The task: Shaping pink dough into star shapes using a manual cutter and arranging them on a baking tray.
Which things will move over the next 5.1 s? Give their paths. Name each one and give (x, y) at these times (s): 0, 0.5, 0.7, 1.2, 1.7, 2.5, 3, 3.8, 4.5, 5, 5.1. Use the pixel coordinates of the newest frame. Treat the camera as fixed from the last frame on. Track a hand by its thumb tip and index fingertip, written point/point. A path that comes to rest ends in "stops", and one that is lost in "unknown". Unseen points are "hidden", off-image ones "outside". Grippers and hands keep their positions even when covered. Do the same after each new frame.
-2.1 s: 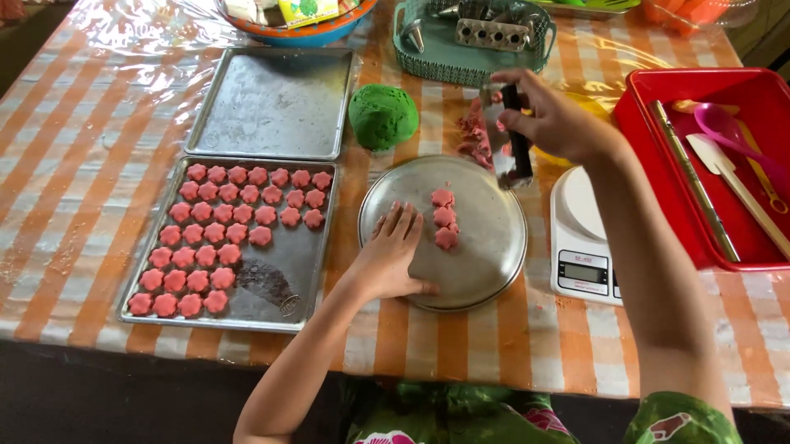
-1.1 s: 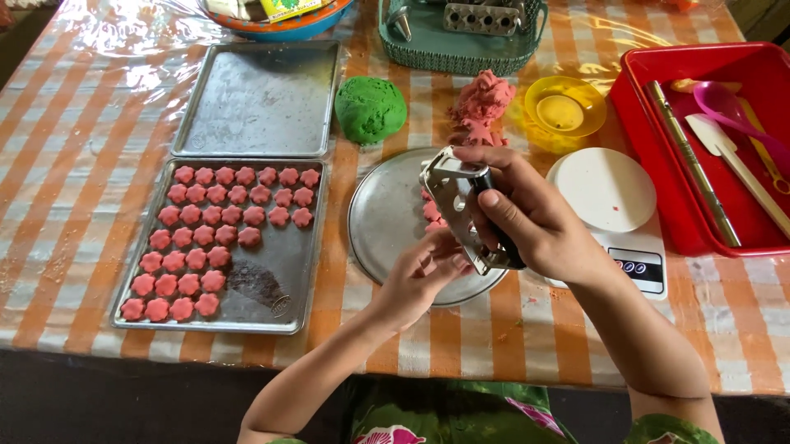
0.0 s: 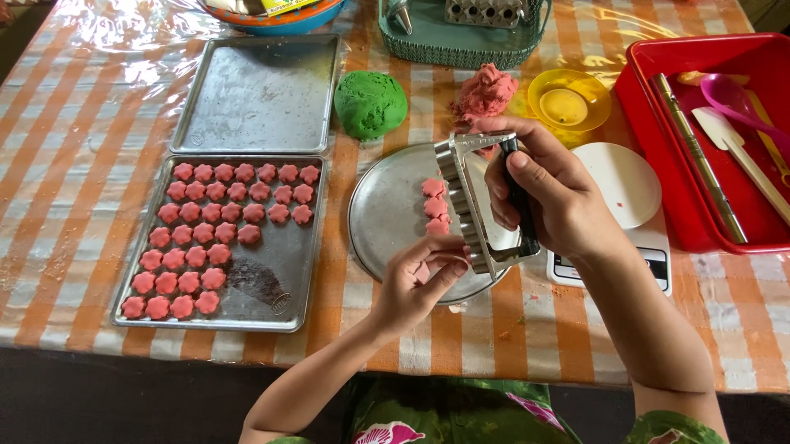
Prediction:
metal cutter with black handle: (485, 201) (484, 200) (486, 199) (485, 200) (495, 184) (484, 6) (490, 30) stops
pink dough star: (468, 252) (467, 249) (466, 244) (466, 251) (461, 255) (437, 221) (439, 238) (275, 239) stops
left hand: (466, 271)/(470, 246) (465, 267)/(470, 245) (466, 270)/(467, 238) (466, 268)/(465, 247) (464, 263)/(465, 246) (447, 254)/(441, 223) (444, 237)/(443, 225) (276, 232)/(275, 226) (285, 243)/(273, 231) (416, 207)/(433, 191) (418, 185)/(433, 171)
right hand: (514, 155)/(481, 125) (505, 151)/(478, 125) (504, 151)/(477, 125) (500, 151)/(472, 126) (511, 140)/(484, 118) (490, 35)/(460, 21) (473, 195)/(460, 200) (481, 273)/(464, 261) stops

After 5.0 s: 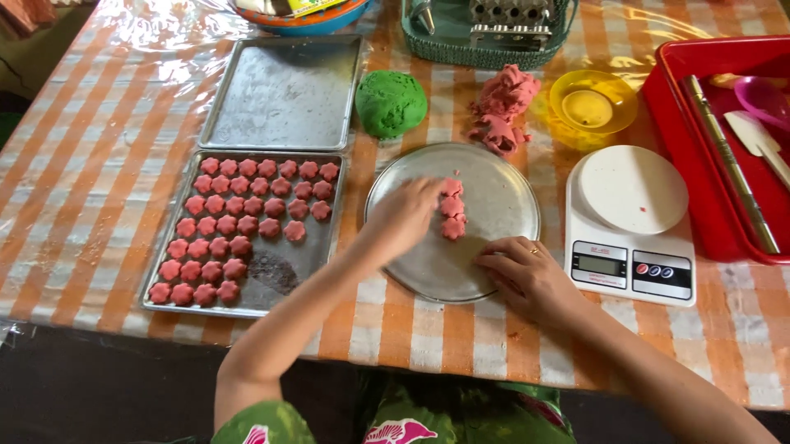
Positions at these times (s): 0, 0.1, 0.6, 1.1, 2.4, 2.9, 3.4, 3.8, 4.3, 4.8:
pink dough star: (453, 187) (453, 187) (456, 187) (455, 188) (482, 208) (476, 214) (477, 219) (476, 221) (475, 221) (471, 214)
left hand: (428, 207)/(445, 191) (431, 185)/(446, 172) (451, 179)/(455, 176) (451, 178)/(454, 179) (489, 216)/(489, 191) (485, 221)/(490, 198) (486, 227)/(489, 200) (482, 232)/(487, 203) (479, 229)/(490, 205) (472, 219)/(480, 205)
right hand: (492, 277)/(478, 265) (492, 277)/(478, 265) (491, 272)/(478, 263) (490, 274)/(478, 265) (486, 222)/(487, 203) (511, 209)/(504, 198) (499, 213)/(498, 209) (486, 226)/(484, 217) (499, 229)/(492, 222) (500, 225)/(495, 215)

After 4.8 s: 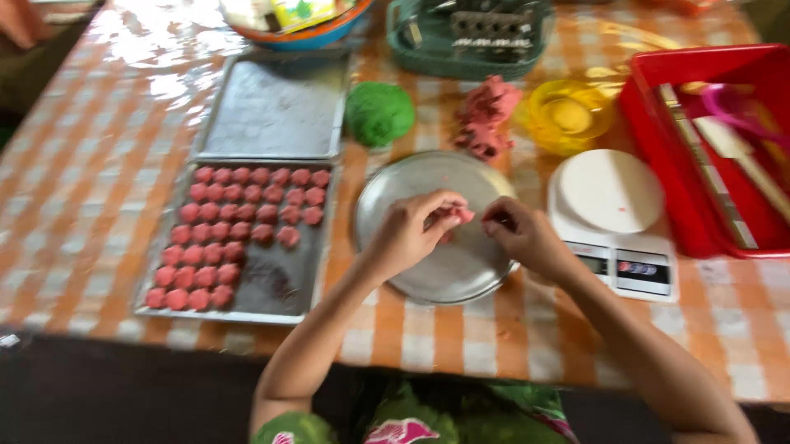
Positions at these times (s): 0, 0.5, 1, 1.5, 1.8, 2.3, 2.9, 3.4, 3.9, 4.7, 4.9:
pink dough star: (459, 215) (305, 232) (308, 235) stops
pink dough star: (441, 211) (441, 211) (441, 211) (441, 211) (446, 213) (441, 208) (459, 213) (458, 229) (458, 222) (462, 223) (465, 224)
left hand: (461, 220)/(468, 207) (308, 235)/(307, 222) (308, 239)/(308, 228) (429, 209)/(433, 204) (438, 210)/(442, 207) (446, 222)/(454, 192) (470, 221)/(471, 194) (465, 239)/(466, 214) (464, 225)/(466, 215) stops
right hand: (489, 228)/(484, 218) (485, 233)/(479, 226) (484, 234)/(478, 228) (481, 243)/(473, 235) (478, 242)/(471, 236) (475, 245)/(471, 237) (484, 236)/(473, 229) (468, 235)/(463, 229) (483, 224)/(474, 217) (478, 225)/(475, 222) (473, 227)/(470, 229)

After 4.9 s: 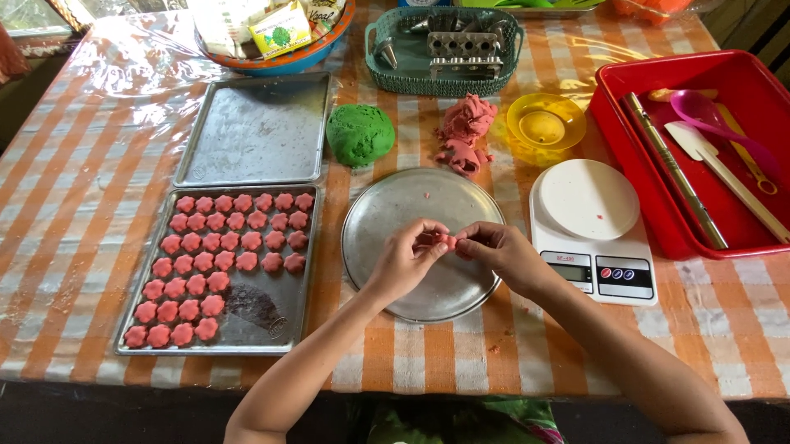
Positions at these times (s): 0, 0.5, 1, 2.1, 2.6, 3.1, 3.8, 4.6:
pink dough star: (448, 242) (440, 234) (443, 240) (240, 289) stops
pink dough star: (427, 249) (427, 249) (427, 249) (427, 249) (427, 249) (435, 248) (432, 252) (443, 257)
left hand: (450, 243)/(450, 232) (442, 234)/(442, 226) (454, 249)/(453, 232) (238, 287)/(237, 279) (294, 268)/(295, 264) (432, 262)/(430, 237) (433, 265)/(433, 233) (443, 267)/(458, 232)
right hand: (456, 244)/(454, 246) (471, 235)/(465, 231) (454, 248)/(449, 247) (468, 250)/(458, 246) (466, 252)/(456, 243) (468, 251)/(457, 246) (464, 255)/(453, 248) (456, 260)/(452, 254)

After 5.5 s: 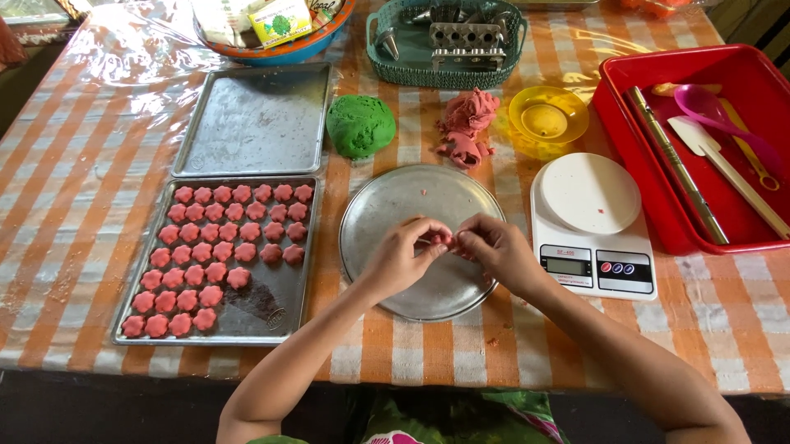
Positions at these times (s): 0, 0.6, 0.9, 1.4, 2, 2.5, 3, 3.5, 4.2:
pink dough star: (442, 241) (444, 233) (436, 227) (440, 231) (442, 235) (439, 226) (254, 272) (265, 274) (259, 275)
left hand: (446, 245)/(451, 237) (448, 242)/(443, 232) (441, 235)/(445, 227) (450, 238)/(449, 227) (447, 242)/(451, 227) (440, 231)/(444, 223) (256, 273)/(249, 260) (263, 276)/(261, 264) (403, 272)/(405, 250)
right hand: (460, 237)/(453, 235) (454, 242)/(450, 238) (467, 237)/(457, 236) (452, 238)/(449, 238) (452, 238)/(447, 241) (460, 239)/(455, 233) (466, 248)/(455, 242) (468, 250)/(455, 243) (490, 289)/(460, 251)

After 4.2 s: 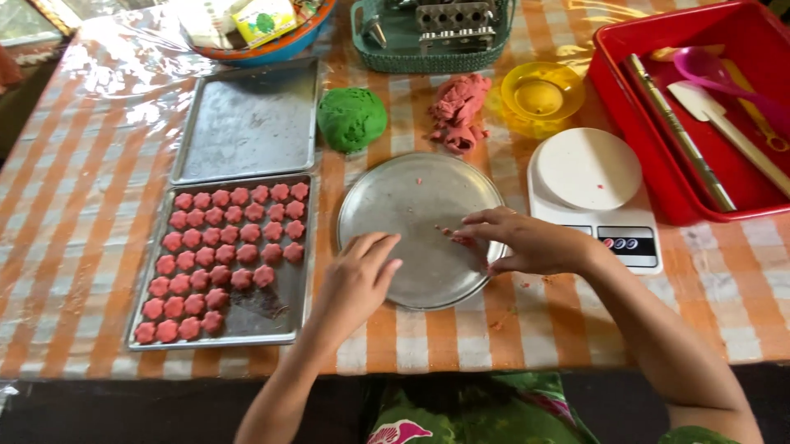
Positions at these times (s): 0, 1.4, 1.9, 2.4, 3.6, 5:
lump of pink dough: (459, 112) (459, 112) (459, 112) (459, 112) (450, 86) (380, 109)
white spatula: (728, 132) (728, 132) (728, 132) (712, 122) (704, 136) (699, 139)
left hand: (401, 262)/(402, 239) (422, 265)/(402, 233) (425, 265)/(405, 233) (455, 232)/(471, 152) (449, 86)/(427, 75) (379, 90)/(375, 93)
right hand: (490, 273)/(458, 237) (469, 135)/(464, 129) (481, 131)/(469, 119) (693, 164)/(675, 118) (727, 165)/(729, 149) (488, 132)/(483, 123)

